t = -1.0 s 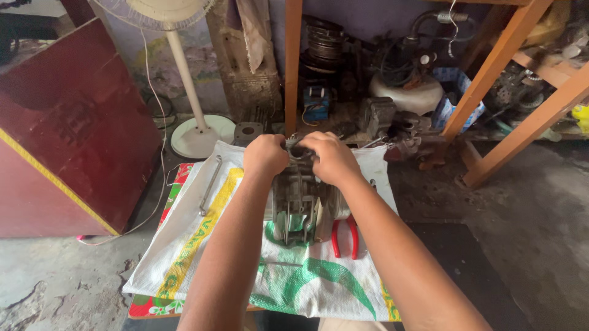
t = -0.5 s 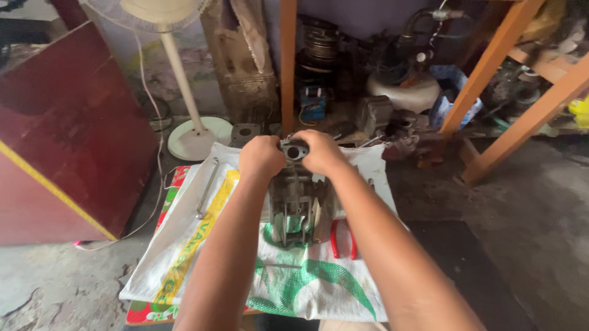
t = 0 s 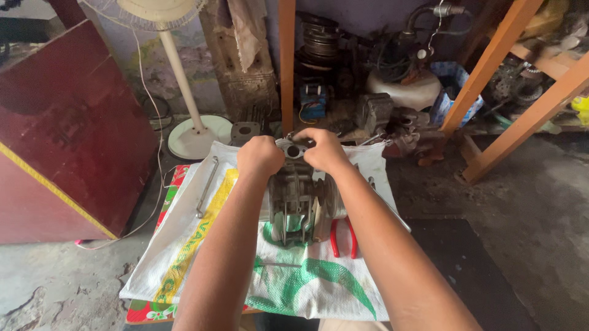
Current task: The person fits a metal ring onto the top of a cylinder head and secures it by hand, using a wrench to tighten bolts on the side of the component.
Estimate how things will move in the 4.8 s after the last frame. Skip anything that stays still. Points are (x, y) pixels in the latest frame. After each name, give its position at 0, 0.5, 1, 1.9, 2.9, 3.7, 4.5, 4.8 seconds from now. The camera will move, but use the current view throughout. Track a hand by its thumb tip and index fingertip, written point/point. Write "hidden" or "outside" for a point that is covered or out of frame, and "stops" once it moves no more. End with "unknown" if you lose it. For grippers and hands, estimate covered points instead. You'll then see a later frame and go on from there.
right hand: (309, 154)/(296, 138) (298, 155)/(297, 147) (307, 150)/(308, 148) (295, 159)/(290, 150) (293, 160)/(293, 151) (294, 160)/(292, 154) (307, 155)/(298, 147) (305, 158)/(298, 152)

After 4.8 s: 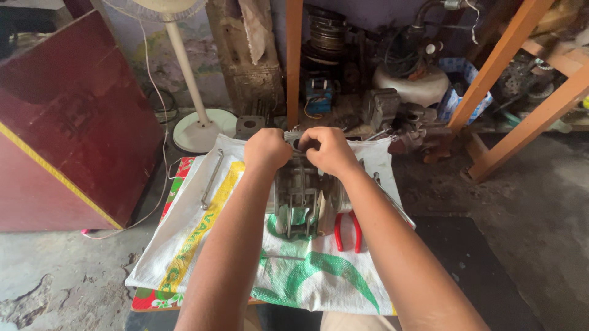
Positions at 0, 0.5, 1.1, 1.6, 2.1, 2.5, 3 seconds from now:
left hand: (284, 146)/(282, 142) (287, 146)/(288, 129) stops
right hand: (312, 151)/(304, 145) (321, 145)/(308, 143) (326, 137)/(324, 126) (345, 176)/(346, 171) (329, 241)/(325, 220) (317, 230)/(326, 233) (320, 224)/(324, 221)

